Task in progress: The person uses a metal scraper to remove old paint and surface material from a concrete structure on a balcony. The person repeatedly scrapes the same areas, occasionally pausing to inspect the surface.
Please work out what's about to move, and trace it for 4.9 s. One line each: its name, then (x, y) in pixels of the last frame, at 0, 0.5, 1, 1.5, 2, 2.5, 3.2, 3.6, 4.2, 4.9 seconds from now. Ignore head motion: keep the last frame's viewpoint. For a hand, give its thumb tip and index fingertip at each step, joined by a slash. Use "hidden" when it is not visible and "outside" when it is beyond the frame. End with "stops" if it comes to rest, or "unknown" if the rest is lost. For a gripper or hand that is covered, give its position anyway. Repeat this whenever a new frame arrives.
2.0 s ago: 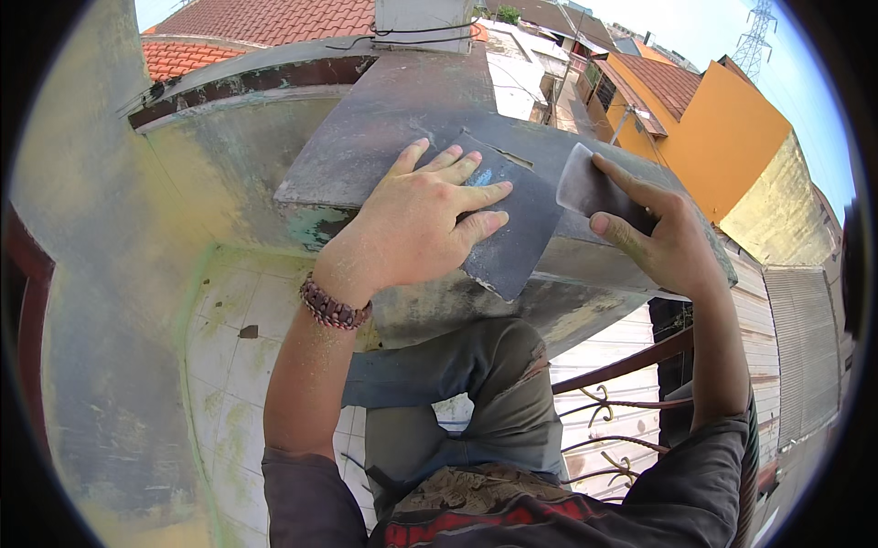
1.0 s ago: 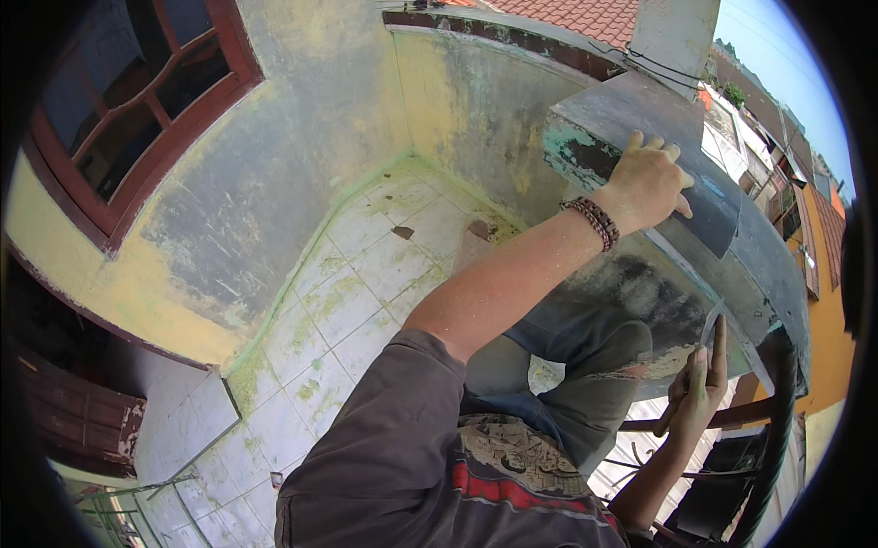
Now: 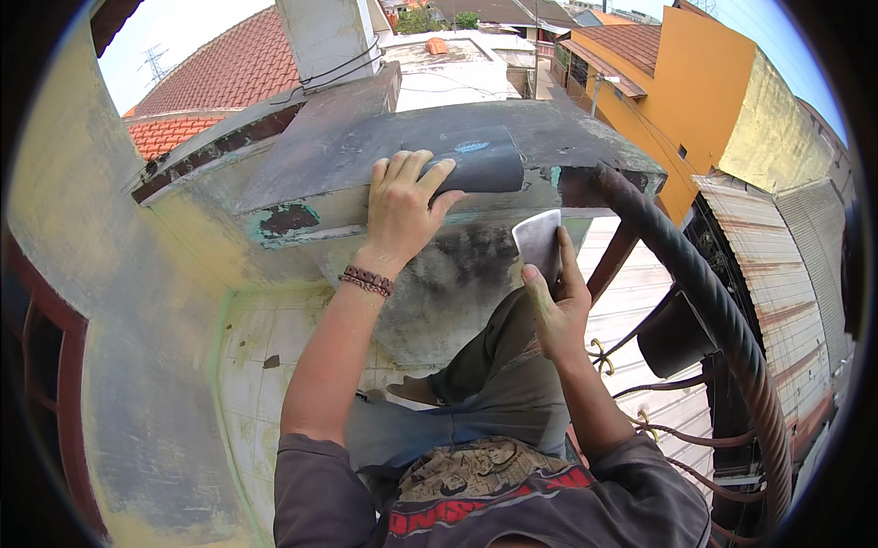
metal scraper with wooden handle: (543, 253) (507, 209) (476, 232) (450, 212) (495, 209) (469, 208) (438, 211) (469, 207) (477, 207) (463, 212)
left hand: (462, 195)/(451, 165) (443, 203)/(451, 171) (442, 194)/(475, 164) (452, 166)/(477, 153) stops
right hand: (529, 269)/(559, 230) (488, 222)/(524, 195) (452, 242)/(492, 214) (435, 223)/(471, 198) (465, 217)/(506, 197) (439, 220)/(479, 197) (426, 221)/(464, 194) (437, 220)/(479, 194) (425, 229)/(463, 197) (435, 227)/(472, 200)

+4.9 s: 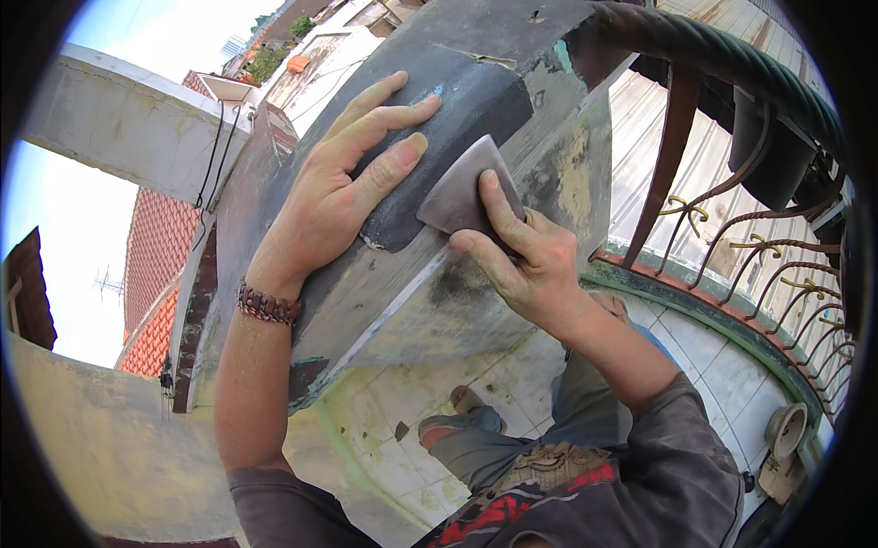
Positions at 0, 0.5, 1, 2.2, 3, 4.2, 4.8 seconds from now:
metal scraper with wooden handle: (476, 200) (445, 232) (467, 198) (446, 203) (469, 213) (591, 221) (491, 182)
dark gray sandpaper sheet: (446, 137) (443, 136) (439, 138) (410, 150) (454, 137) (442, 151) (433, 139)
left hand: (416, 151)/(430, 106) (414, 153)/(426, 106) (415, 153)/(425, 106) (347, 151)/(375, 115) (406, 146)/(421, 106) (412, 162)/(420, 119) (411, 156)/(421, 115)
right hand: (459, 246)/(475, 175) (453, 251)/(464, 179) (458, 245)/(467, 176) (429, 250)/(448, 166) (449, 262)/(468, 194) (562, 269)/(532, 214) (504, 187)/(515, 219)

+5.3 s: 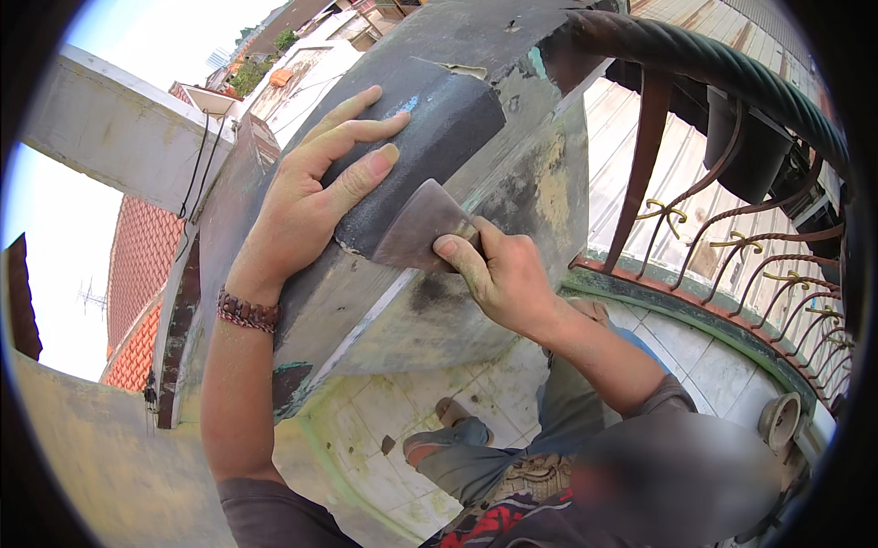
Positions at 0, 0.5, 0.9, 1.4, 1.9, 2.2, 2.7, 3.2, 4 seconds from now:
metal scraper with wooden handle: (432, 230) (474, 184) (527, 355) (535, 350) (574, 359) (582, 342) (577, 358) (544, 377) (569, 339)
dark gray sandpaper sheet: (420, 144) (397, 152) (289, 209) (247, 293) stops
left hand: (391, 159)/(401, 121) (382, 160)/(393, 130) (311, 220)/(295, 201) (371, 426)/(366, 424) (414, 326)/(344, 340) (504, 343)/(483, 342) (586, 382)/(574, 368) (590, 384)/(575, 369) (331, 358)/(301, 371)
right hand: (438, 243)/(465, 247) (470, 202)/(481, 232) (526, 353)/(539, 373) (540, 361)/(537, 360) (578, 367)/(568, 364) (591, 364)/(577, 351) (595, 383)/(574, 358) (579, 409)/(550, 367) (609, 368)/(590, 334)

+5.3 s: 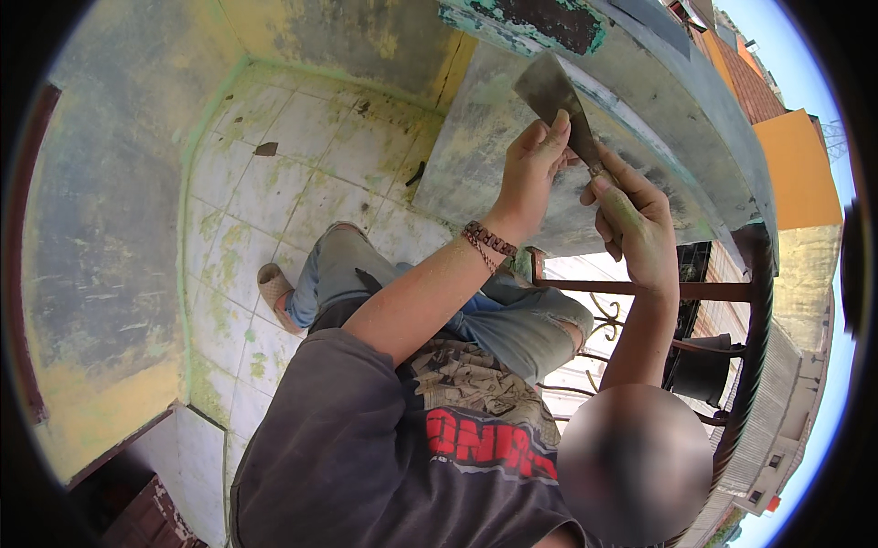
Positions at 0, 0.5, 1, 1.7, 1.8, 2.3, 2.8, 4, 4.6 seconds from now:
metal scraper with wooden handle: (567, 116) (569, 113) (540, 99) (521, 89) (507, 84) (544, 92) (524, 87) (500, 76) (493, 42)
left hand: (555, 114)/(580, 132) (567, 103)/(586, 116) (532, 85)/(554, 99) (518, 73)/(534, 80) (503, 65)/(518, 70) (535, 79)/(565, 91) (507, 72)/(536, 82) (499, 55)/(500, 64) (494, 21)/(497, 29)
right hand: (600, 181)/(596, 147) (621, 171)/(607, 145) (587, 150)/(577, 130) (573, 130)/(563, 111) (558, 122)/(548, 103) (585, 154)/(586, 129) (551, 141)/(552, 111) (573, 117)/(549, 97) (576, 83)/(541, 64)

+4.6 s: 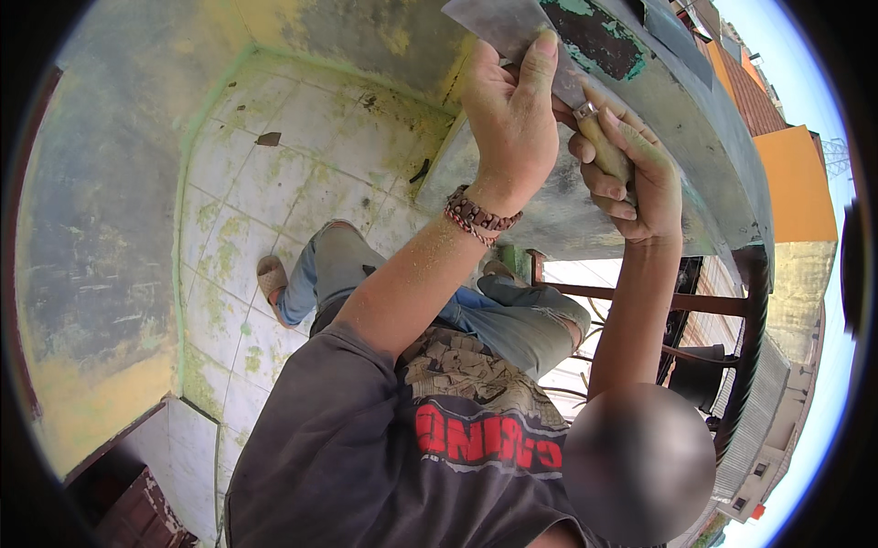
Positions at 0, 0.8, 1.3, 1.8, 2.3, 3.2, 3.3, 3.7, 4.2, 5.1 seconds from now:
metal scraper with wooden handle: (538, 58) (553, 96) (556, 97) (513, 64) (544, 89) (568, 165) (580, 185) (589, 214) (585, 231) (591, 207)
left hand: (545, 39)/(543, 45) (540, 82)/(557, 93) (559, 88)/(563, 110) (506, 47)/(517, 73) (538, 78)/(542, 92) (483, 13)/outside (481, 8)/outside (438, 15)/(432, 14) (463, 14)/(464, 11) (481, 62)/(488, 35)
right hand: (613, 107)/(578, 83) (585, 165)/(587, 135) (592, 164)/(594, 133) (562, 138)/(561, 103) (586, 155)/(586, 124) (581, 234)/(586, 198) (586, 246)/(590, 214) (586, 263)/(589, 235) (580, 277)/(581, 254) (604, 251)/(600, 232)

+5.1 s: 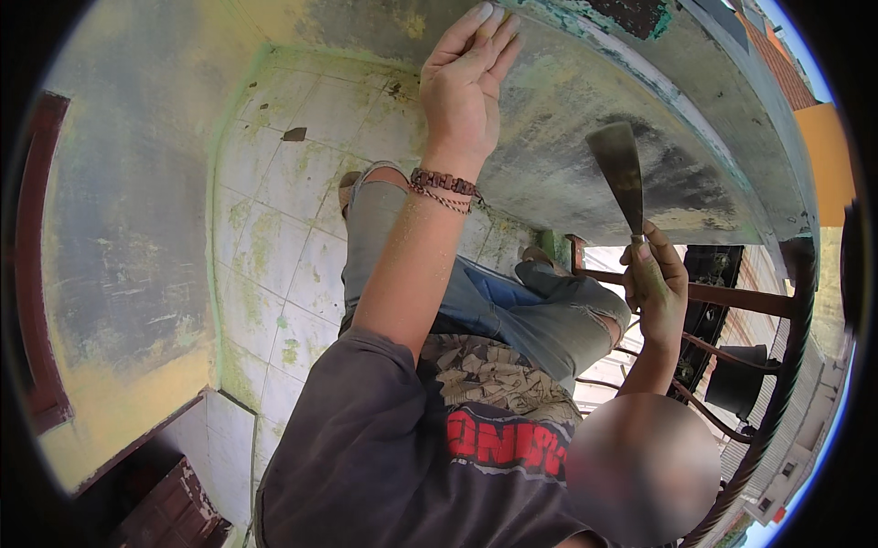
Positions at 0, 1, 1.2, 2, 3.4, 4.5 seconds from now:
metal scraper with wooden handle: (627, 192) (611, 139) (568, 68) (569, 69) (570, 76) (637, 119)
left hand: (484, 35)/(490, 5) (523, 90)/(494, 54) (592, 104)/(535, 43) (610, 113)/(538, 41) (602, 118)/(543, 43) (670, 182)/(617, 87)
right hand: (643, 242)/(638, 219) (633, 200)/(630, 171) (608, 133)/(603, 105) (609, 137)/(603, 115) (601, 129)/(598, 103) (668, 183)/(662, 158)

